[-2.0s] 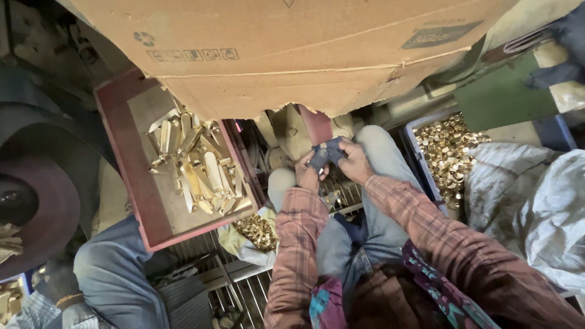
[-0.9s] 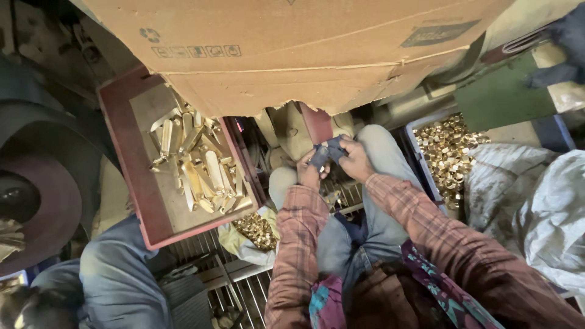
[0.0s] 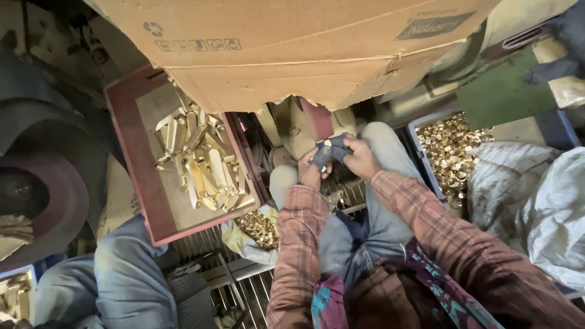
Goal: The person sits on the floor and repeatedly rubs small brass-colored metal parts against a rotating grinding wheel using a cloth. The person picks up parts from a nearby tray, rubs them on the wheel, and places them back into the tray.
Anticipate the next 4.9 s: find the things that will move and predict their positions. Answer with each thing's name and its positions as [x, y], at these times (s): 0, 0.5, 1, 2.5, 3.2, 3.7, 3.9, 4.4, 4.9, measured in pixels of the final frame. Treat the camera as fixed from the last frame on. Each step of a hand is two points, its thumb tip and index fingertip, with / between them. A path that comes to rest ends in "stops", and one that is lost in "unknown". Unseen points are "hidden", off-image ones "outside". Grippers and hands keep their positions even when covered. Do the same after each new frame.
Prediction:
small brass ring nut: [327, 143] [329, 142] [328, 142] [327, 141] [330, 140] [330, 141] [330, 143] [332, 140] [359, 136]
handful of brass ring nuts: [324, 169] [326, 165] [324, 169] [324, 165] [325, 167] [324, 167] [322, 171] [329, 166] [327, 181]
left hand: [324, 151]/[328, 149] [326, 147]/[330, 145] [323, 152]/[326, 148] [325, 148]/[328, 144] [326, 150]/[327, 145] [326, 149]/[328, 146] [323, 152]/[322, 146] [263, 162]/[264, 157] [276, 171]/[279, 170]
right hand: [342, 156]/[336, 149] [343, 153]/[334, 146] [343, 154]/[335, 149] [343, 154]/[334, 145] [340, 151]/[335, 146] [344, 153]/[335, 146] [346, 155]/[334, 147] [347, 152]/[338, 144] [372, 149]/[367, 139]

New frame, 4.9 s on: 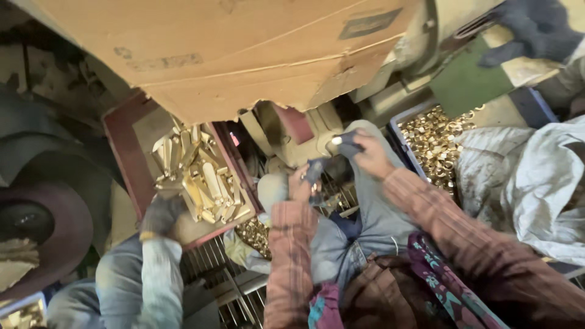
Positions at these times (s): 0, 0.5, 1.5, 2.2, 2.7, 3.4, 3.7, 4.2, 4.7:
small brass ring nut: hidden hidden [325, 167] [311, 147] [310, 147] [309, 149] [309, 148] [311, 152] [311, 147]
handful of brass ring nuts: [314, 188] [326, 196] [320, 198] [312, 172] [312, 172] [309, 173] [311, 171] [309, 177] [311, 170]
left hand: [264, 182]/[266, 181] [313, 178]/[327, 186] [313, 181]/[319, 176] [311, 155]/[315, 152] [311, 156]/[313, 150] [308, 156]/[313, 154] [310, 154]/[313, 151] [308, 159]/[308, 155] [310, 152]/[314, 149]
right hand: [350, 153]/[344, 143] [431, 152]/[432, 142] [337, 177]/[325, 169] [327, 158]/[319, 152] [330, 159]/[319, 152] [327, 159]/[320, 153] [324, 158]/[316, 153] [329, 162]/[318, 155] [323, 155]/[318, 151]

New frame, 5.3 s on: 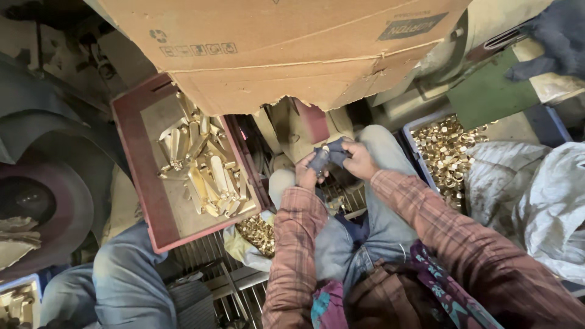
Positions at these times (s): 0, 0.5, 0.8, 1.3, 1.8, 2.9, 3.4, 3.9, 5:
small brass ring nut: [325, 148] [324, 146] [326, 148] [323, 144] [325, 146] [327, 147] [324, 145] [342, 143] hidden
handful of brass ring nuts: [321, 175] [322, 169] [322, 174] [321, 170] [322, 173] [322, 173] [322, 170] [325, 181] [327, 199]
left hand: [322, 156]/[326, 154] [322, 151]/[326, 149] [323, 158]/[321, 150] [321, 153]/[323, 148] [323, 155]/[323, 150] [324, 155]/[322, 150] [322, 152]/[325, 149] [328, 162]/[330, 158] [309, 172]/[332, 159]
right hand: [343, 160]/[336, 154] [337, 156]/[330, 150] [343, 158]/[332, 150] [339, 157]/[332, 151] [342, 158]/[331, 150] [343, 158]/[332, 150] [340, 156]/[331, 150] [355, 154]/[350, 146] [352, 200]/[348, 189]

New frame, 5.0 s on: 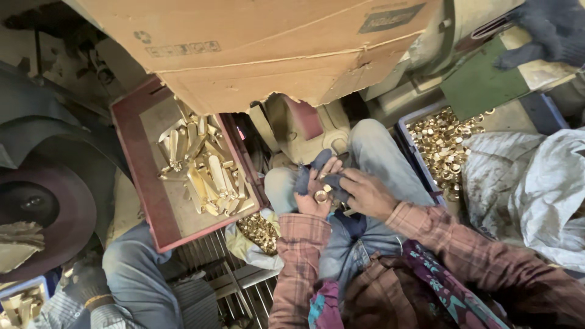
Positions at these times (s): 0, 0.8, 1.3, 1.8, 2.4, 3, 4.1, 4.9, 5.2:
small brass ring nut: [327, 187] [323, 152] [322, 147] stops
handful of brass ring nuts: [321, 196] [315, 180] hidden hidden hidden hidden hidden hidden hidden
left hand: [302, 169]/[326, 155] [322, 167]/[320, 156] [318, 161]/[318, 150] [314, 158]/[315, 148] [314, 162]/[314, 150] [315, 156]/[317, 147] [315, 157]/[316, 148] stops
right hand: [345, 196]/[342, 185] [335, 163]/[331, 156] [335, 157]/[327, 152] [333, 154]/[325, 148] [337, 158]/[328, 151] [333, 155]/[325, 148] stops

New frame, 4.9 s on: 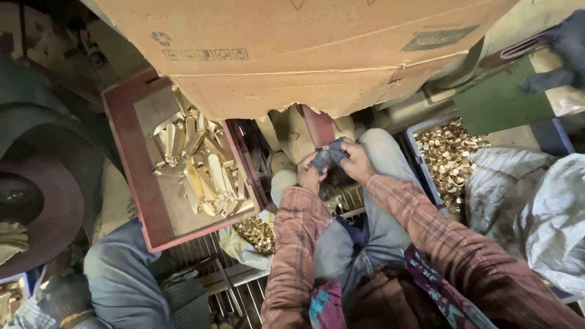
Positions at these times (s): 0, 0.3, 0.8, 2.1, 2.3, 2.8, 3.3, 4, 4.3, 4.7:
left hand: [319, 161]/[322, 151] [318, 161]/[320, 150] [317, 164]/[317, 149] [319, 162]/[323, 148] [319, 161]/[320, 147] [320, 159]/[321, 148] [321, 158]/[323, 145] [321, 183]/[331, 170] [315, 181]/[331, 165] [312, 175]/[328, 166]
right hand: [338, 158]/[333, 152] [338, 158]/[331, 152] [338, 158]/[333, 152] [338, 156]/[332, 149] [340, 156]/[331, 149] [344, 157]/[334, 149] [340, 153]/[333, 147] [468, 152]/[469, 144] [436, 174]/[435, 165] [357, 205]/[345, 194]

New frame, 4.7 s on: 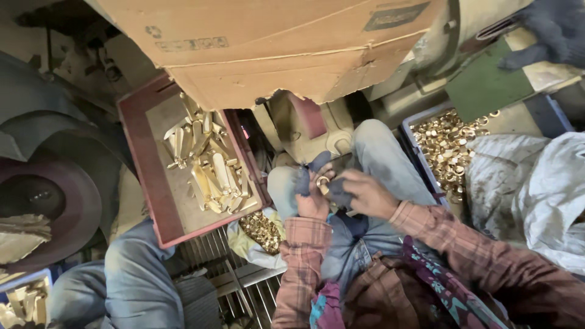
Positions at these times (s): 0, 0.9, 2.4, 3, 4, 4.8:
small brass ring nut: [324, 188] [320, 146] [319, 145] [321, 146] [323, 145] [322, 140]
handful of brass ring nuts: [322, 182] [320, 167] hidden hidden hidden hidden
left hand: [304, 172]/[320, 163] [321, 153]/[324, 150] [318, 151]/[323, 148] [317, 155]/[318, 148] [316, 158]/[316, 146] [319, 150]/[321, 146]
right hand: [347, 199]/[335, 188] [339, 157]/[329, 150] [333, 154]/[327, 148] [339, 156]/[330, 148] [337, 155]/[328, 147] [336, 152]/[329, 144]

